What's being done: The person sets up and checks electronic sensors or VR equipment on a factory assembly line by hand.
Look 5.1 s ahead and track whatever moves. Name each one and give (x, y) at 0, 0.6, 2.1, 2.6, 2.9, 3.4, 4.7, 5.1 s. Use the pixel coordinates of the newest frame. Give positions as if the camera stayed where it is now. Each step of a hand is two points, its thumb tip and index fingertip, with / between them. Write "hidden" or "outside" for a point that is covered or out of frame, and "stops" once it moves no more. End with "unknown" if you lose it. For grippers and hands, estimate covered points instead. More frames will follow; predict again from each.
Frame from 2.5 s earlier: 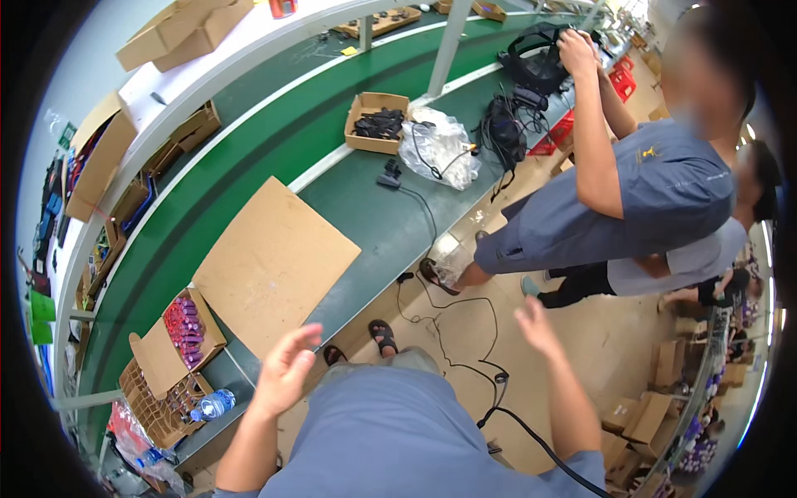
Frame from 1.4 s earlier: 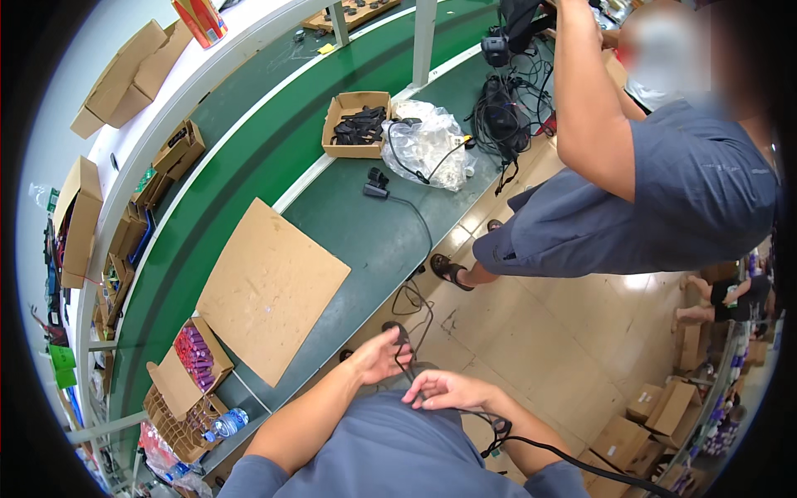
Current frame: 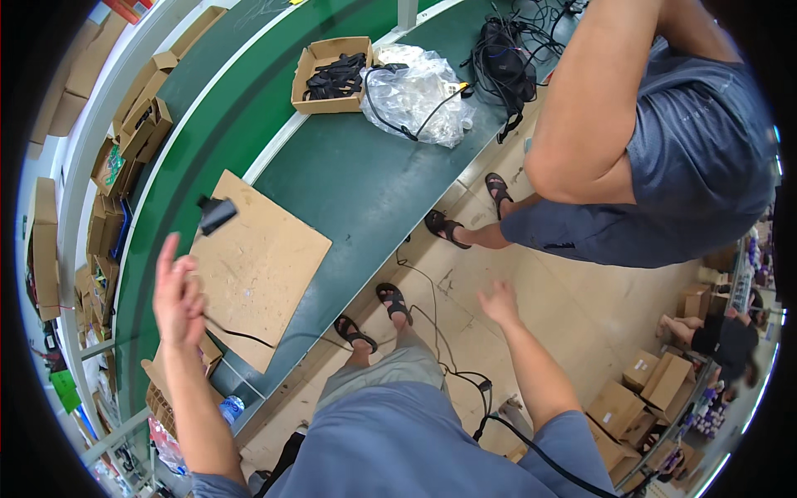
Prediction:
black wired wrist sensor with strap: (217, 213) (200, 273) (531, 423) (387, 371) (379, 326) (342, 315) (242, 236) (379, 262)
black wired wrist sensor with strap: hidden hidden hidden hidden hidden (541, 352) (583, 340) (431, 325)
left hand: (181, 262)/(175, 236) (155, 305)/(173, 291) (492, 460)/(503, 467) (441, 475)/(437, 471) (381, 448)/(381, 443) (315, 414)/(323, 418) (206, 256)/(205, 232) (337, 379)/(354, 387)
right hand: (479, 293)/(493, 280) (451, 321)/(442, 324) outside (452, 430)/(418, 432) (411, 394)/(401, 392) (600, 370)/(589, 370) (548, 330)/(540, 325) (391, 324)/(378, 321)

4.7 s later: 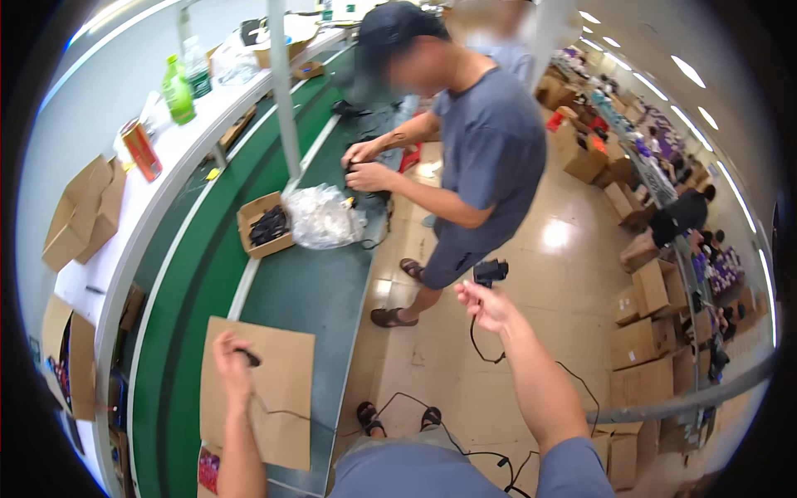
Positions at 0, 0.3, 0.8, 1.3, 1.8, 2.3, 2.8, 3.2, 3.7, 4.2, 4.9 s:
black wired wrist sensor with strap: (247, 357) (351, 321) (367, 303) (348, 294) (300, 282) (307, 274) (420, 281) (446, 281) (386, 301) (342, 290) (349, 267)
black wired wrist sensor with strap: (491, 271) (399, 313) (401, 316) (421, 264) (420, 241) (418, 237) (504, 267) (570, 304) (550, 285) (512, 272) (498, 276)
left hand: (235, 352)/(232, 333) (366, 392)/(379, 386) (356, 323)/(349, 307) (343, 282)/(349, 277) (321, 280)/(303, 271) (324, 274)/(310, 262) (436, 289)/(427, 267) (465, 288)/(447, 273) (410, 301)/(381, 288) (365, 299)/(337, 276) (365, 276)/(364, 262)
right hand: (466, 281)/(461, 284) (376, 325)/(369, 330) (380, 320)/(382, 308) (426, 263)/(412, 275) (421, 248)/(414, 249) (423, 245)/(413, 234) (499, 278)/(488, 268) (560, 312)/(560, 298) (544, 292)/(539, 276) (506, 288)/(501, 262) (515, 263)/(481, 265)

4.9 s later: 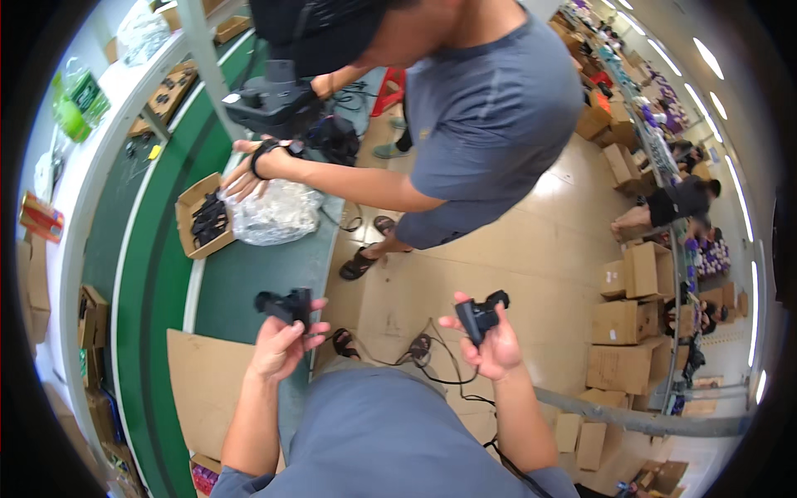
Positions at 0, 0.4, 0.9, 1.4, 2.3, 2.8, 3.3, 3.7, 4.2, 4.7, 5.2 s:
black wired wrist sensor with strap: (286, 306) (292, 300) (291, 288) (263, 296) (250, 309) stops
black wired wrist sensor with strap: (481, 316) (463, 311) (421, 273) (477, 255) (507, 250) (395, 326) (402, 379) (382, 416) (387, 390) (393, 390) (379, 381)
left hand: (304, 326)/(306, 293) (310, 324)/(308, 281) (312, 301)/(309, 290) (286, 307)/(283, 297) (246, 317)/(235, 316) (393, 354)/(372, 313) (396, 383)/(392, 380) (385, 416)/(368, 415) (380, 423)/(362, 412) (393, 400)/(381, 399) (357, 370)/(341, 367)
right hand: (506, 302)/(461, 296) (470, 318)/(446, 300) (416, 290)/(421, 274) (455, 273)/(457, 267) (490, 276)/(471, 245) (417, 345)/(409, 302) (440, 372)/(430, 350) (412, 409)/(385, 372) (378, 392)/(376, 383) (390, 380)/(384, 372) (372, 377)/(369, 358)

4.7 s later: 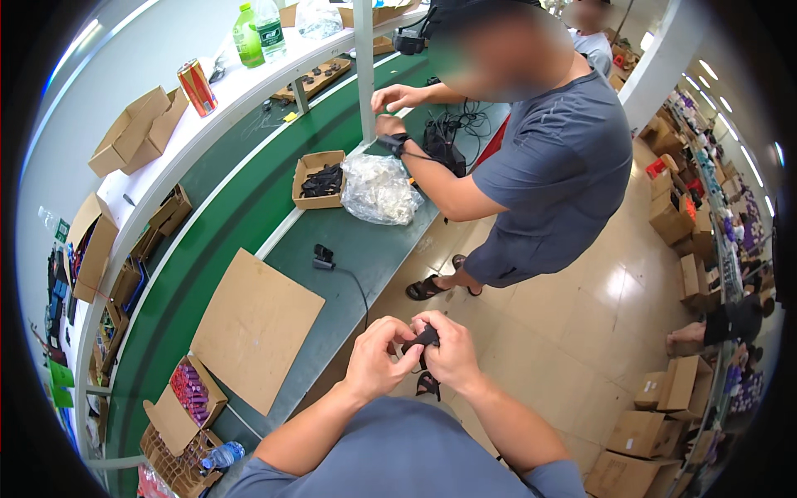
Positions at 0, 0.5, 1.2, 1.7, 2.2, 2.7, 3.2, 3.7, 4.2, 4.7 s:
black wired wrist sensor with strap: (422, 340) (417, 316) (383, 254) (438, 310) (370, 338) (298, 388) (156, 423) (254, 309) (252, 314) (246, 328)
left hand: (418, 348)/(409, 339) (406, 295)/(394, 288) (337, 253)/(332, 228) (361, 346)/(359, 345) (378, 332)/(376, 334) (304, 383)/(289, 378) (154, 416)/(148, 411) (263, 312)/(253, 308) (254, 324)/(243, 311) (229, 329)/(237, 325)
right hand: (423, 334)/(422, 323) (414, 310)/(418, 299) (375, 281)/(382, 232) (436, 321)/(447, 302) (378, 343)/(372, 329) (385, 288)/(381, 295) (365, 230)/(369, 233) (273, 323)/(245, 293) (258, 324)/(248, 304) (256, 341)/(245, 320)

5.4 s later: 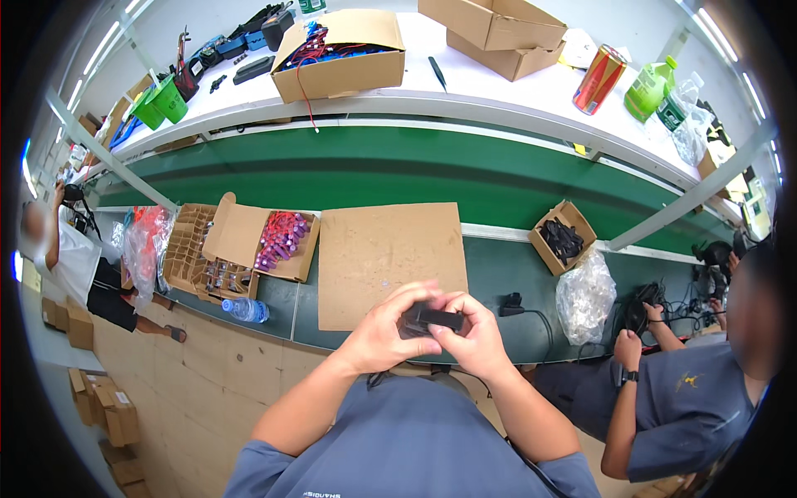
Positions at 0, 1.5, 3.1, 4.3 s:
black wired wrist sensor with strap: (431, 321) (423, 335) (441, 296) (531, 348)
left hand: (429, 330)/(430, 297) (399, 340)/(402, 322) (418, 312)/(445, 283) (488, 332)/(569, 285)
right hand: (434, 331)/(444, 322) (421, 341)/(439, 337) (449, 352)/(482, 303) (503, 358)/(526, 315)

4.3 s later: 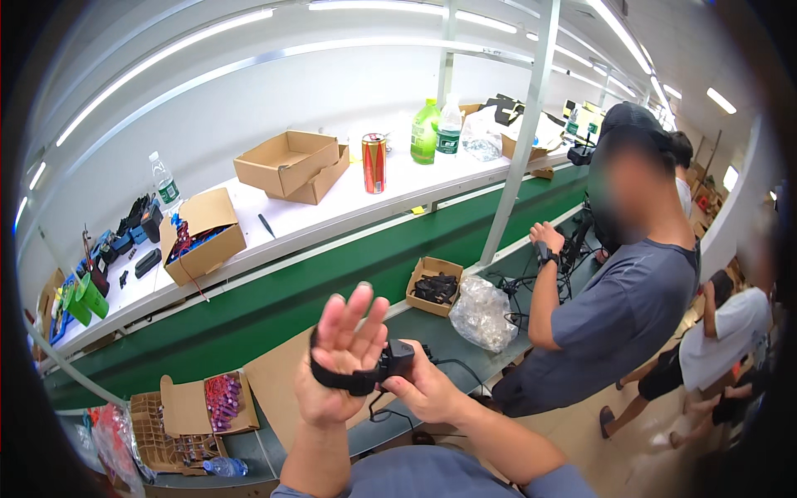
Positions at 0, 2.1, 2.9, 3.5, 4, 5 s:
black wired wrist sensor with strap: (380, 362) (416, 416) (425, 435) (443, 434) (445, 416) (435, 445)
left hand: (317, 355)/(349, 312) (493, 433)/(485, 418) (489, 469)/(491, 446) (519, 464)/(524, 445) (474, 366)/(466, 356) (494, 448)/(489, 448)
right hand: (385, 383)/(384, 350) (442, 414)/(436, 404) (449, 441)/(449, 435) (450, 426)/(450, 424) (473, 414)/(483, 407) (449, 442)/(446, 436)

